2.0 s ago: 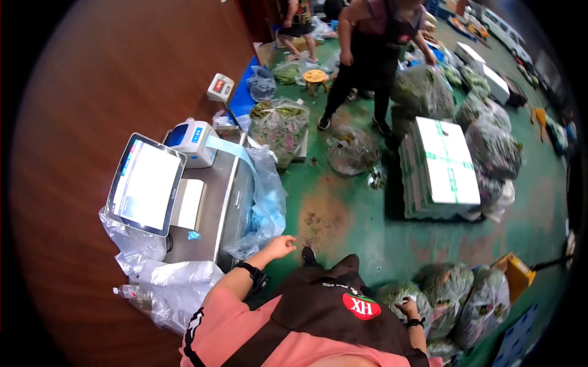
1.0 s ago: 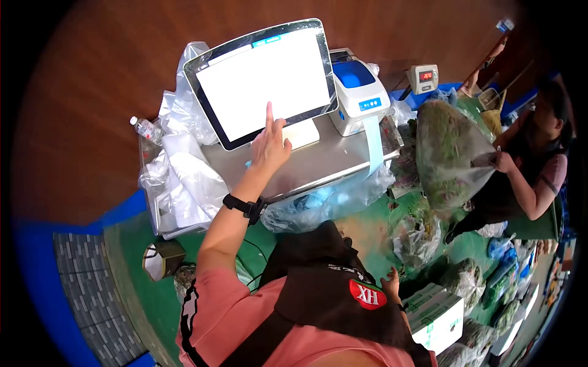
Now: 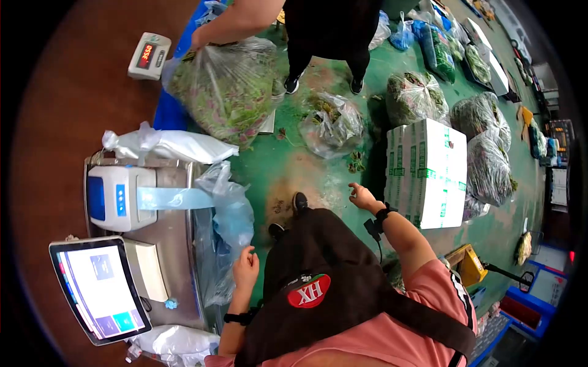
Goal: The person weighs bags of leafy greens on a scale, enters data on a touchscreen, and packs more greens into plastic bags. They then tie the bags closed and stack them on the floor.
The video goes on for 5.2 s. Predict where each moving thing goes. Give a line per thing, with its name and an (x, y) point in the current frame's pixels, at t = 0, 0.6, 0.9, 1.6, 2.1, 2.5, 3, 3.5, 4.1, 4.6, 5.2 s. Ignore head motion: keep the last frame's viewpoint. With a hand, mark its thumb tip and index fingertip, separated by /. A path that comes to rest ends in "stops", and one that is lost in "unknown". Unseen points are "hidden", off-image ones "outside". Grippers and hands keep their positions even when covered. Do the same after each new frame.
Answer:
small clear plastic bag of leafy greens: (331, 125) (331, 125) (331, 123) (363, 117) (389, 92) (362, 109) (329, 109) (257, 55) (293, 36) (357, 90) (408, 113)
left hand: (257, 256)/(251, 249) (303, 262)/(295, 264) (323, 242)/(318, 252) (333, 198)/(326, 201) (323, 130)/(307, 125) (290, 100)/(265, 91) (254, 159)/(252, 165) (154, 65)/(163, 54) (233, 2)/outside (316, 34)/(321, 37) (391, 53)/(392, 56)
right hand: (352, 197)/(351, 184) (328, 131)/(331, 123) (319, 129)/(322, 126) (375, 106)/(377, 110) (442, 89)/(441, 82) (449, 70)/(464, 67) (376, 24)/(397, 26) outside (398, 17)/(394, 13) (439, 115)/(436, 110) (471, 156)/(470, 150)

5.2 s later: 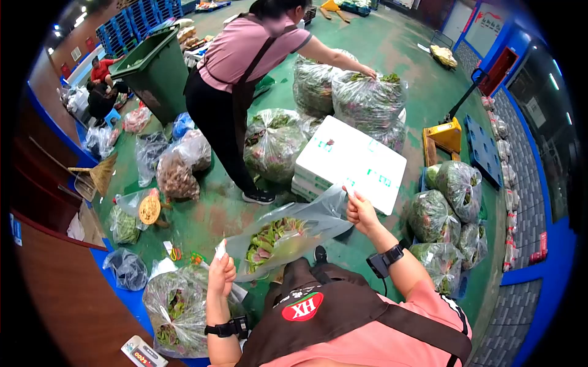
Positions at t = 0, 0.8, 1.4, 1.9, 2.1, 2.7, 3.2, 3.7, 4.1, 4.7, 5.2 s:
small clear plastic bag of leafy greens: (283, 237) (405, 140) (375, 148) (380, 133) (410, 147) (418, 153) (419, 168) (424, 167) (427, 164) (434, 169) (443, 166)
left hand: (223, 254)/(225, 242) (360, 136)/(344, 118) (340, 149)/(337, 146) (345, 141)/(342, 136) (391, 168)/(388, 160) (388, 163)/(380, 156) (384, 187)/(382, 179) (369, 168)/(374, 162) (365, 158)/(373, 153) (385, 171)/(386, 166) (455, 174)/(438, 161)
right hand: (351, 195)/(344, 190) (456, 122)/(456, 108) (433, 131)/(428, 128) (440, 101)/(435, 97) (451, 111)/(445, 109) (453, 131)/(452, 125) (461, 140)/(456, 133) (462, 132)/(457, 126) (462, 133)/(456, 128) (457, 147)/(449, 142) (459, 144)/(454, 143)

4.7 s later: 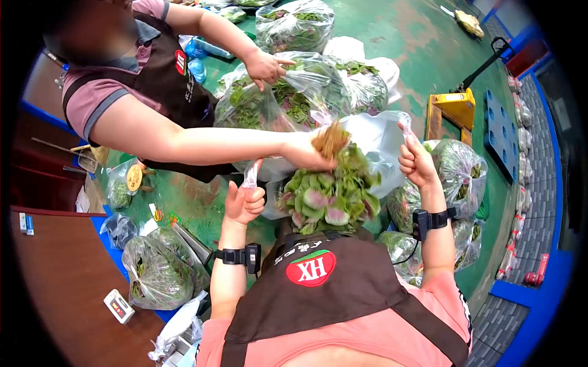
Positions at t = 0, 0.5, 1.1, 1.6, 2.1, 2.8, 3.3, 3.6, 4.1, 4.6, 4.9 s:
small clear plastic bag of leafy greens: (340, 174) (366, 170) (314, 192) (306, 187) (316, 200) (273, 211) (284, 199) (299, 194) (311, 188) (323, 187) (308, 180)
left hand: (227, 180)/(260, 163) (328, 209)/(331, 169) (185, 255)/(224, 173) (187, 194)/(220, 174) (187, 211)/(223, 197) (186, 228)/(196, 225) (182, 239)/(193, 210) (216, 210)/(222, 192) (187, 219)/(217, 203) (201, 216)/(220, 198) (206, 244)/(221, 198)
right hand: (409, 137)/(399, 126) (431, 130)/(422, 127) (443, 119)/(435, 120) (399, 99)/(389, 95) (395, 121)/(383, 121) (330, 174)/(318, 167) (409, 100)/(394, 89) (379, 116)/(375, 99) (393, 124)/(382, 116) (404, 134)/(395, 127) (407, 126)/(391, 117)

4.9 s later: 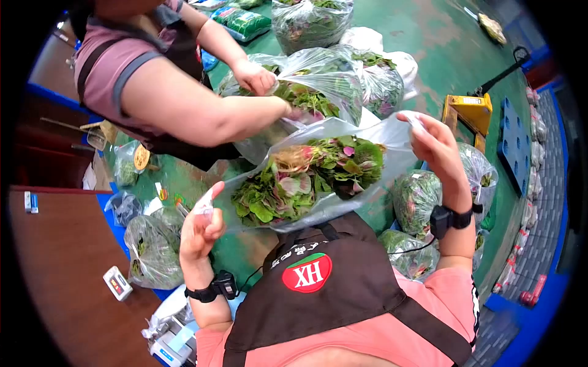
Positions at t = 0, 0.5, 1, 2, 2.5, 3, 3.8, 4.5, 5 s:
small clear plastic bag of leafy greens: (308, 174) (206, 244) (114, 297) (102, 267) (110, 267) (109, 272) (112, 269) (119, 268) (94, 274)
left hand: (197, 233)/(218, 185) (156, 263)/(166, 255) (122, 339)/(120, 329) (106, 290)/(106, 286) (109, 287)/(107, 283) (110, 303)/(108, 294) (116, 306)/(114, 297) (130, 315)/(131, 304) (98, 314)/(98, 309)
right hand: (420, 126)/(404, 115) (264, 187)/(259, 177) (80, 222)/(81, 222) (124, 256)/(122, 257) (129, 244)/(129, 245) (124, 247)/(125, 247) (125, 250)/(128, 245) (109, 223)/(109, 219) (82, 214)/(84, 215)

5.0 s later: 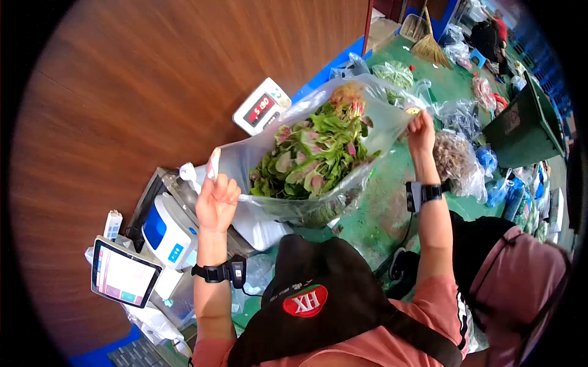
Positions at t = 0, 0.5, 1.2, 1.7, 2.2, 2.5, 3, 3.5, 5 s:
small clear plastic bag of leafy greens: (314, 151) (327, 185) (319, 189) (293, 151) (319, 168) (311, 174) (317, 178) (315, 190) (286, 192)
left hand: (208, 177)/(218, 151) (275, 206)/(282, 206) (245, 202)/(254, 196) (203, 174)/(203, 154) (327, 225)/(327, 210) (326, 235)/(328, 227) (312, 236)/(314, 228) (288, 231)/(295, 226) (298, 238)/(303, 228)
right hand: (424, 112)/(422, 119) (371, 160)/(374, 165) (421, 141)/(413, 143) (404, 68)/(396, 70) (342, 188)/(355, 185) (337, 188)/(350, 184) (323, 242)/(317, 222) (313, 247)/(313, 241) (335, 253)/(336, 239)

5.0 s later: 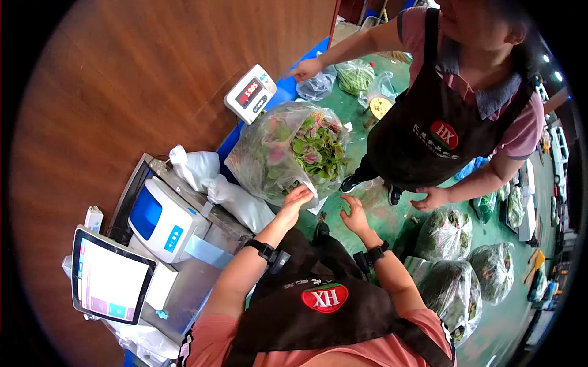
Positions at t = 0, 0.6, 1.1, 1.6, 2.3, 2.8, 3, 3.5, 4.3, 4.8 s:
small clear plastic bag of leafy greens: (294, 151) (310, 140) (305, 148) (296, 150) (321, 112) (341, 131) (342, 150) (326, 149) (326, 151) (318, 150)
left hand: (312, 194)/(312, 186) (321, 184)/(313, 174) (327, 189)/(320, 179) (322, 196)/(306, 186) (223, 143)/(234, 135) (316, 118)/(315, 108) (323, 150)/(329, 137) (285, 126)/(285, 134) (317, 149)/(316, 147) (288, 140)/(284, 136)
right hand: (344, 212)/(343, 197) (360, 171)/(357, 159) (346, 141)/(345, 133) (331, 124)/(345, 115) (367, 52)/(364, 61) (356, 103)/(341, 89) (339, 131)/(329, 122) (322, 143)/(326, 151) (315, 130)/(313, 131) (324, 146)/(324, 143)

